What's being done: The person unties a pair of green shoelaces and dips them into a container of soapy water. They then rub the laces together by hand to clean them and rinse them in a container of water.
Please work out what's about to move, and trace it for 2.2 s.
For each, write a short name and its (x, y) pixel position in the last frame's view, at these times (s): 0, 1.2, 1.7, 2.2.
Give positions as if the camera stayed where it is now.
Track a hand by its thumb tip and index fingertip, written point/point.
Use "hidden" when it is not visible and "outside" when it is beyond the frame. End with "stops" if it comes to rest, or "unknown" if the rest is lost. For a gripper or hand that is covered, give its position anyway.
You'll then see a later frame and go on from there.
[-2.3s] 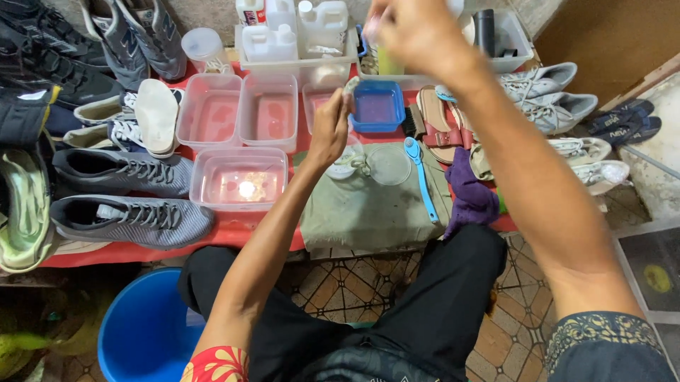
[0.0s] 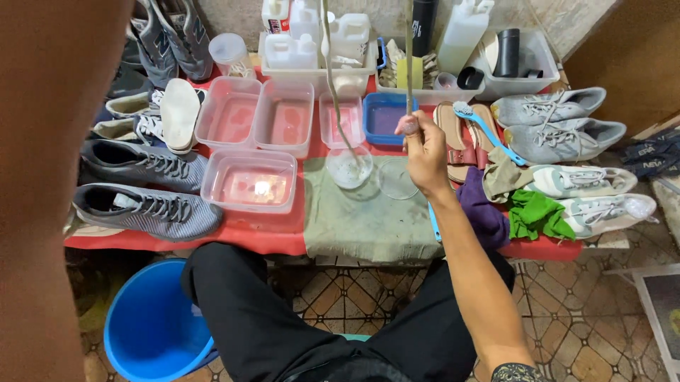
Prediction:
green shoelace: (409, 64) (369, 20) (363, 1) (377, 46)
right hand: (410, 114)/(396, 134) (359, 67)/(353, 20) outside/(408, 24) (394, 26)/(366, 27)

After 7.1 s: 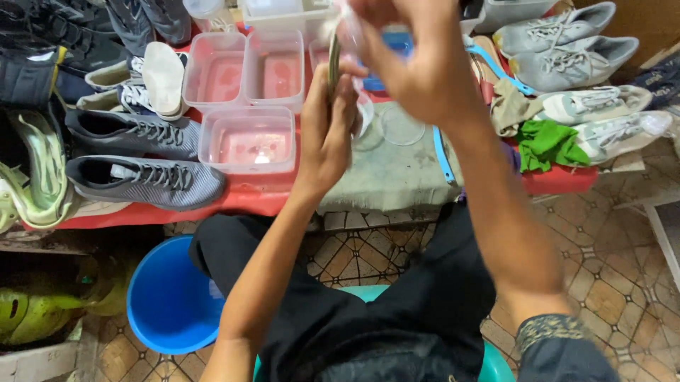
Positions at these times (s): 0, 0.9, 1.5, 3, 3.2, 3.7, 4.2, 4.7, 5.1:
green shoelace: (334, 55) (369, 151) (367, 129) (358, 127) (361, 128) (369, 128) (372, 121) (378, 109) (382, 104)
left hand: (347, 82)/(365, 79) (323, 133)/(330, 134) (366, 132)/(366, 109) (341, 121)/(336, 102) (335, 125)/(334, 119) (326, 121)/(328, 118) (316, 116)/(316, 105) (304, 111)/(299, 101) (310, 115)/(298, 101)
right hand: (349, 15)/(351, 16) (406, 148)/(405, 139) (364, 131)/(366, 129) (352, 127)/(345, 126) (358, 120)/(361, 127) (378, 116)/(381, 131) (387, 122)/(391, 134) (408, 109)/(410, 114) (414, 106)/(417, 101)

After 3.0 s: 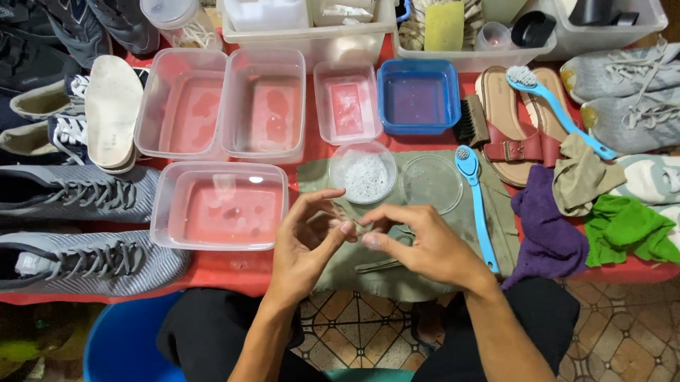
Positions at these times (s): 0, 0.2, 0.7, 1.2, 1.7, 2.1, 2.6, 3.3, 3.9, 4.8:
green shoelace: (374, 236) (378, 236) (389, 227) (394, 215) (404, 200) (410, 192) (407, 190) (405, 184) (414, 215) (406, 205)
left hand: (349, 224)/(343, 191) (339, 223)/(338, 213) (326, 214)/(329, 208) (312, 205)/(313, 188) (295, 199)/(287, 183) (303, 203)/(286, 184) (281, 193)/(268, 189) (233, 189)/(214, 195) (337, 248)/(347, 230) (352, 224)/(355, 209)
right hand: (364, 237)/(355, 228) (375, 227)/(377, 235) (402, 205)/(405, 226) (414, 212)/(419, 230) (446, 196)/(447, 202) (456, 191)/(460, 183) (453, 184)/(454, 197) (453, 186)/(456, 177) (456, 201)/(460, 190) (431, 203)/(435, 192)

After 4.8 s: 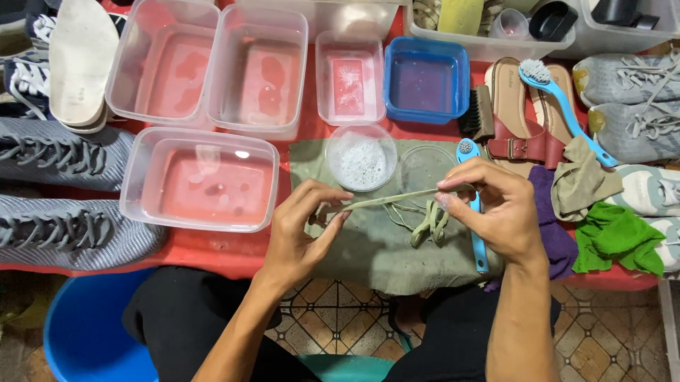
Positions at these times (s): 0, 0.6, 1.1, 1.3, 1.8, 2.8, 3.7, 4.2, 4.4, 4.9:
green shoelace: (409, 197) (367, 211) (379, 217) (422, 222) (430, 220) stops
left hand: (349, 212)/(354, 197) (358, 210)/(361, 208) (350, 210)/(359, 220) (349, 214)/(351, 223) (367, 229)/(372, 236) (358, 231)/(362, 237) (366, 235)/(366, 245) (360, 227)/(360, 233) (363, 229)/(369, 236) (361, 228)/(361, 235)
right hand: (435, 197)/(441, 186) (376, 212)/(368, 212) (356, 208)/(359, 218) (350, 207)/(349, 218) (375, 220)/(369, 229) (372, 243)/(359, 243) (376, 239)/(368, 244) (373, 235)/(368, 247) (372, 231)/(364, 233) (373, 248)/(370, 253)

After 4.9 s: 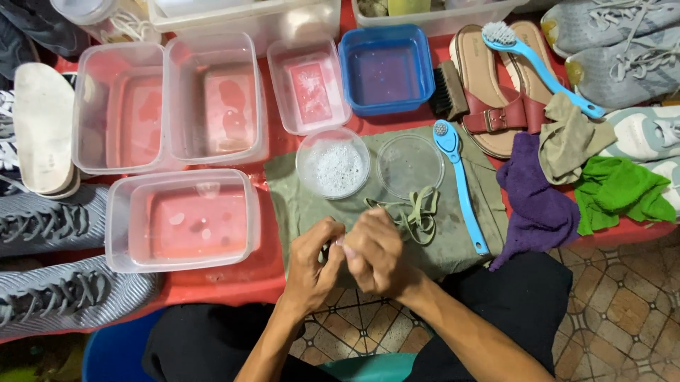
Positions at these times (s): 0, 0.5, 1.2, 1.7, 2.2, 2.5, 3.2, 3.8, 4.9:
green shoelace: (410, 213) (411, 213) (413, 215) (408, 216) (408, 215) (408, 214) (404, 215) (355, 214) (359, 212)
left hand: (339, 239)/(342, 245) (340, 241)/(350, 247) (335, 234)/(345, 242) (340, 232)/(338, 232) (320, 215)/(329, 242) (323, 218)/(338, 239) (338, 231)/(341, 246) (303, 216)/(305, 230) (323, 221)/(322, 221)
right hand: (353, 258)/(355, 261) (355, 244)/(349, 246) (351, 233)/(347, 234) (362, 221)/(354, 235) (364, 219)/(359, 234) (361, 219)/(359, 233) (348, 235)/(343, 244) (370, 208)/(374, 221) (376, 203)/(376, 214)

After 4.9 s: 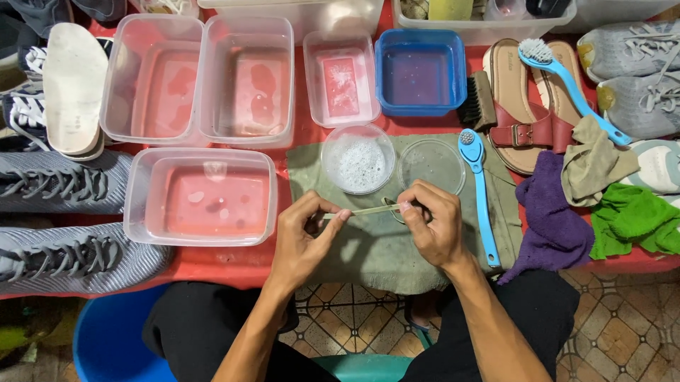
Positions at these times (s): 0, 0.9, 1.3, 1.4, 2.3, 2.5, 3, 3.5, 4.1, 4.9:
green shoelace: (382, 209) (380, 209) (403, 213) (403, 215) (427, 213) stops
left hand: (346, 213)/(344, 214) (323, 197)/(343, 215) (368, 227)/(379, 209) (371, 230)/(380, 226) (363, 225)/(362, 240) (359, 227)/(360, 240) (363, 224)/(363, 237) (359, 227)/(363, 239) (359, 229)/(359, 240) (349, 220)/(351, 233)
right hand: (401, 202)/(399, 213) (404, 199)/(402, 210) (379, 217)/(377, 227) (376, 222)/(375, 230) (363, 225)/(360, 231) (363, 228)/(362, 235) (365, 224)/(364, 231) (365, 222)/(362, 228) (364, 230)/(359, 238) (372, 216)/(364, 227)

